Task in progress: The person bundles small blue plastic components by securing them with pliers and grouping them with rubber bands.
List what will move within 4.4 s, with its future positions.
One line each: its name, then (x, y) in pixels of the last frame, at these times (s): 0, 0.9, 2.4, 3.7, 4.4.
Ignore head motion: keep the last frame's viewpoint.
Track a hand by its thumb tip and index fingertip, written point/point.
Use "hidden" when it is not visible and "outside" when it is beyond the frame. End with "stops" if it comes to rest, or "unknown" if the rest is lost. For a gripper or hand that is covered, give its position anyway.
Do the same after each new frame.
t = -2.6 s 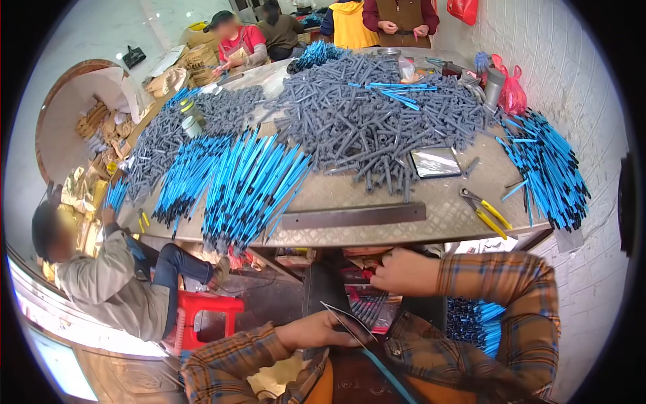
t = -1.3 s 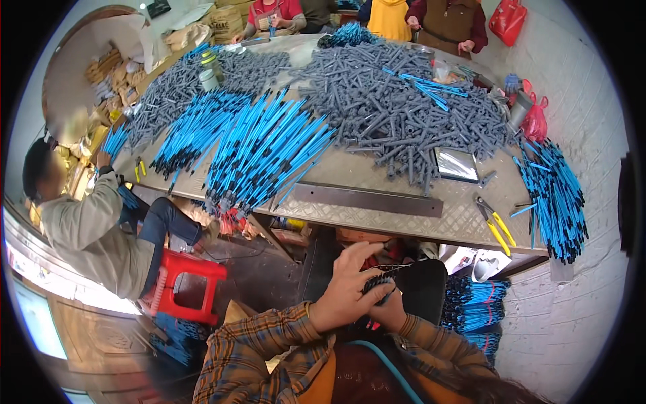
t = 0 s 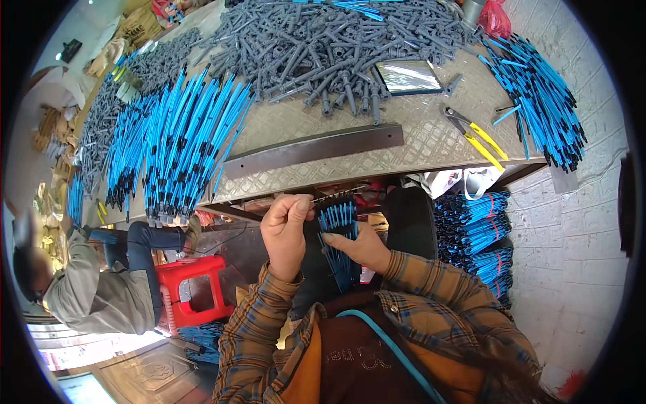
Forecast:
bundle of blue and black ribs on a wire: (338, 230) (356, 228) (327, 240) (324, 243) (329, 246)
left hand: (303, 203)/(309, 200) (338, 57)/(341, 53) (293, 207)/(290, 199) (289, 229)/(289, 203) (302, 235)/(293, 207)
right hand: (327, 237)/(326, 235) (347, 236)/(344, 234) (315, 247)/(315, 244) (315, 253)/(310, 250) (320, 247)/(315, 254)

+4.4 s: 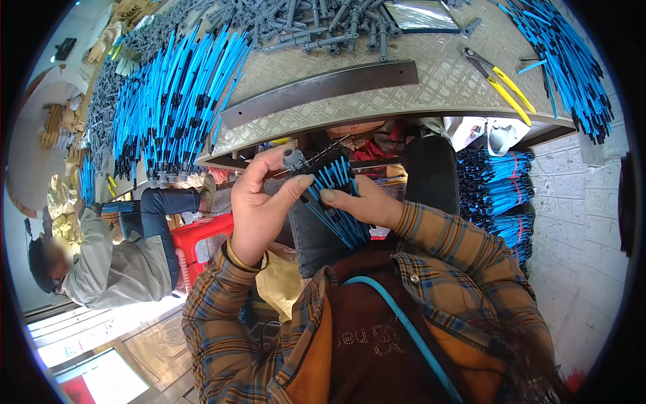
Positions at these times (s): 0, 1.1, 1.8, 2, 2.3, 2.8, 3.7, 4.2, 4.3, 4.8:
bundle of blue and black ribs on a wire: (336, 194) (337, 198) (334, 200) (336, 200) (335, 204) (342, 201) (355, 191) (362, 196) (360, 195) (353, 193)
grey plastic notched tube: (294, 160) (301, 167) (296, 155) (297, 153) (299, 163) (301, 158) (320, 152) (323, 154) (320, 155) (316, 153)
left hand: (305, 181)/(294, 151) (302, 187)/(302, 154) (309, 171)/(304, 147) (305, 169)/(304, 145) (304, 180)/(310, 155) (313, 173)/(315, 152) (333, 166)/(340, 149) (335, 161)/(339, 139) (337, 165)/(342, 151) (333, 155)/(339, 151)
right hand: (325, 195)/(322, 204) (328, 196)/(317, 204) (322, 194)/(325, 188) (329, 198)/(332, 176) (331, 198)/(314, 190) (339, 201)/(336, 186) (363, 186)/(360, 177) (361, 183)/(359, 188) (358, 186)/(355, 187) (354, 187)/(350, 163)

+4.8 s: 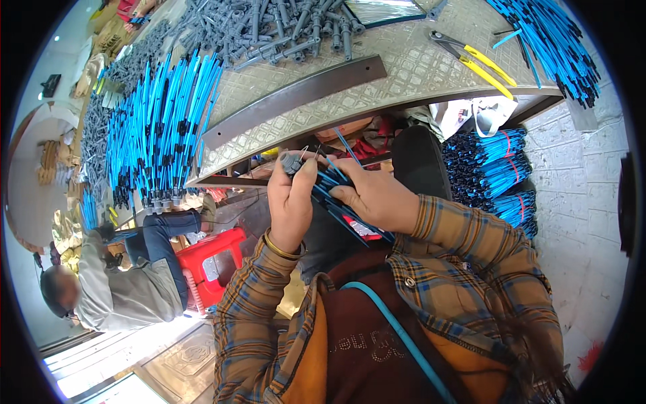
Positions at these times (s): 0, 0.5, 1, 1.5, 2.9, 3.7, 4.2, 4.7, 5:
bundle of blue and black ribs on a wire: (335, 197) (335, 201) (336, 202) (336, 201) (330, 211) (315, 230) (311, 203) (332, 203) (340, 197)
grey plastic notched tube: (292, 164) (290, 169) (292, 169) (294, 169) (273, 175) (251, 219) (288, 199) (314, 198) (319, 194)
left hand: (309, 164)/(315, 159) (306, 169)/(313, 162) (310, 168)/(316, 161) (311, 168)/(316, 162) (290, 178)/(298, 165) (274, 209)/(267, 208) (316, 191)/(303, 186) (336, 199)/(323, 192) (343, 196)/(331, 189)
right hand: (335, 191)/(330, 167) (340, 180)/(327, 163) (341, 180)/(329, 161) (343, 183)/(332, 160) (329, 194)/(326, 187) (342, 188)/(334, 194) (341, 191)/(333, 168) (334, 188)/(336, 181) (340, 184)/(340, 176)

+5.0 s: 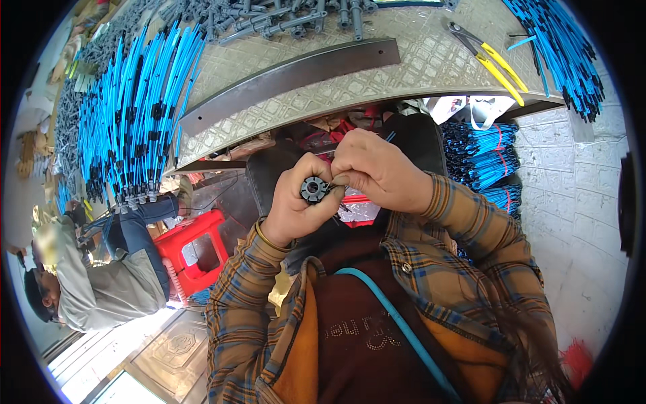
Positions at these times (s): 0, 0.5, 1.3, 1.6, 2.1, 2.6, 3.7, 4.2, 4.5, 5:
bundle of blue and black ribs on a wire: (338, 194) (346, 189) (345, 206) (348, 208) (351, 211) (363, 204) hidden hidden (365, 195) (331, 202)
grey plastic notched tube: (314, 189) (319, 180) (331, 195) (334, 197) (341, 201) (347, 196) (367, 185) (350, 188) (345, 185) (317, 194)
yellow-handled pliers: (486, 60) (482, 55) (388, 154) (391, 159) (399, 161) (415, 192) (447, 193) (425, 195) (411, 185) (386, 193)
left hand: (341, 192)/(328, 184) (346, 183)/(337, 178) (353, 204)/(344, 192) (356, 206)/(350, 193) (364, 214)/(359, 202) (363, 205)/(359, 193) (384, 222)/(377, 188) (370, 206)/(365, 177) (373, 210)/(369, 177) (349, 220)/(342, 184)
right hand: (340, 181)/(340, 172) (485, 66)/(492, 58) (421, 146)/(400, 133) (418, 154)/(404, 147) (427, 153)/(420, 151) (436, 218)/(425, 196) (401, 192)/(395, 185) (429, 214)/(421, 195) (427, 206)/(408, 173) (416, 189)/(393, 157)

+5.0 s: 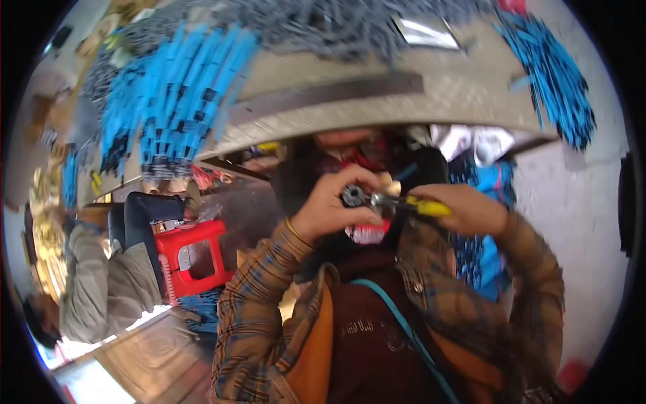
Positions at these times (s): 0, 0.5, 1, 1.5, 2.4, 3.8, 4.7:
bundle of blue and black ribs on a wire: (363, 204) (368, 219) (374, 216) (374, 217) (371, 216) (367, 221) (342, 220)
grey plastic notched tube: (352, 196) (350, 205) (357, 214) (357, 217) (349, 196) (343, 193) (318, 205)
yellow-handled pliers: (409, 205) (404, 215) (407, 232) (410, 233) (408, 204) (396, 195) (353, 199)
left hand: (377, 222)/(375, 190) (378, 236)/(373, 203) (382, 247)/(384, 212) (382, 245)/(384, 217) (382, 207)/(376, 191) (378, 208)/(371, 170) (358, 229)/(345, 184)
right hand: (433, 206)/(417, 175) (426, 256)/(408, 222) (428, 239)/(419, 254) (427, 240)/(417, 253) (417, 229)/(423, 214) (420, 215)/(424, 199) (351, 218)/(351, 207)

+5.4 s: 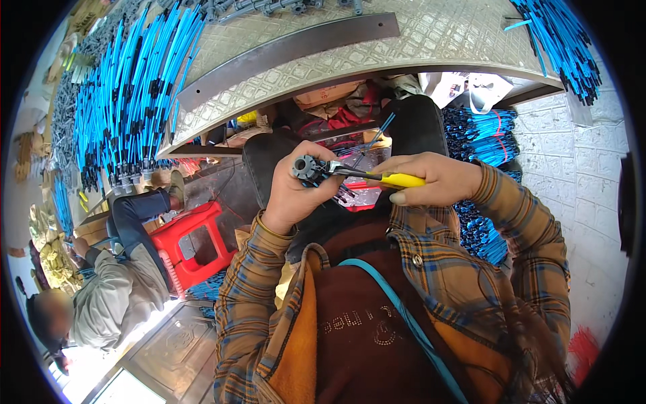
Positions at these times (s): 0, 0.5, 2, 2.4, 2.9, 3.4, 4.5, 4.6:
bundle of blue and black ribs on a wire: (336, 184) (335, 186) (362, 187) (355, 186) (351, 178) (351, 185) stops
grey plastic notched tube: (306, 169) (304, 172) (336, 176) (327, 171) (328, 171) (328, 176) stops
yellow-handled pliers: (378, 177) (371, 176) (398, 203) (391, 198) (393, 194) (384, 212) (396, 188) (395, 190)
left hand: (341, 177)/(333, 164) (341, 183)/(333, 166) (357, 204)/(355, 171) (353, 200)/(352, 169) (356, 203)/(354, 167) (351, 211)/(354, 178) (361, 210)/(369, 164) (360, 211)/(368, 170)
right hand: (399, 201)/(379, 186) (392, 205)/(382, 193) (406, 221)/(380, 194) (410, 220)/(382, 190) (426, 217)/(388, 198) (396, 205)/(386, 217) (421, 198)/(416, 211) (421, 200)/(415, 212)

